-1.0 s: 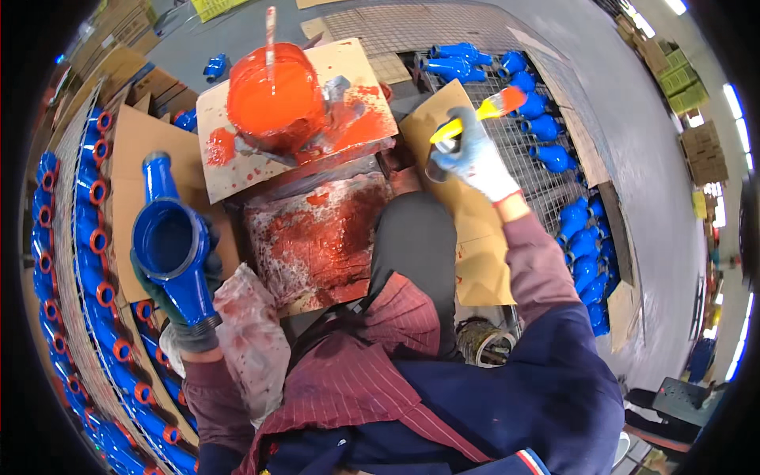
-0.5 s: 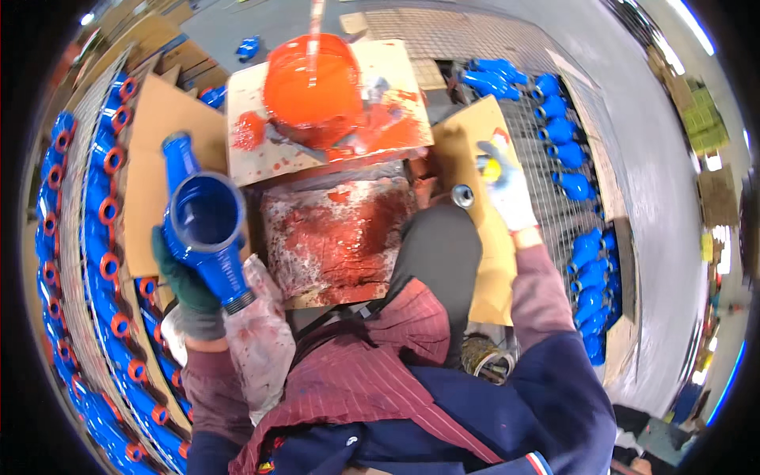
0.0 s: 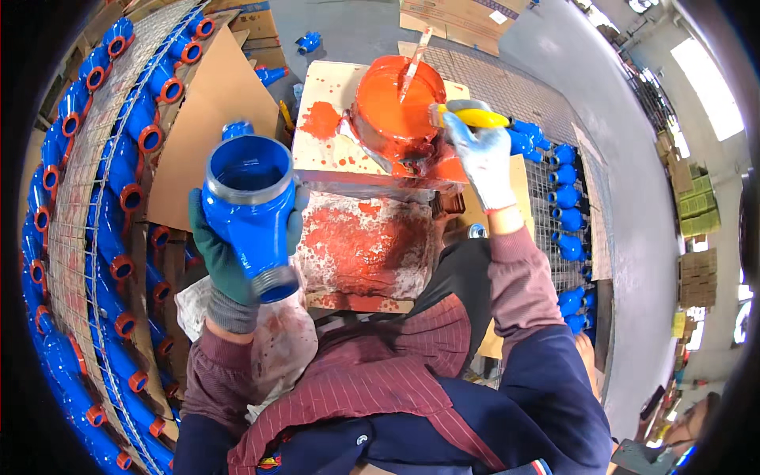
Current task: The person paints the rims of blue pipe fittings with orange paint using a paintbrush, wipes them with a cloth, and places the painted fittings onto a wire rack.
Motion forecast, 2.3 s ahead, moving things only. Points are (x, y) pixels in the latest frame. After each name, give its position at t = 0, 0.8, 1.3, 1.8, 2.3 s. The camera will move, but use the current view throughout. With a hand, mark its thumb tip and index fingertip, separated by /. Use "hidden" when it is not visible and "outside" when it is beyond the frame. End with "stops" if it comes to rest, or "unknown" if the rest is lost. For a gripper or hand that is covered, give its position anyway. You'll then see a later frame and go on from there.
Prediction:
blue pipe fitting: (249, 211) (265, 188) (253, 177) (262, 183) (279, 202)
yellow-handled paintbrush: (457, 116) (490, 147) (457, 106) (491, 129) (445, 115)
left hand: (195, 193)/(277, 167) (246, 175)/(306, 166) (240, 160)/(286, 156) (211, 192)/(279, 181) (211, 186)/(283, 160)
right hand: (446, 116)/(450, 113) (492, 138)/(477, 138) (443, 93)/(449, 92) (483, 137)/(466, 130) (439, 112)/(444, 119)

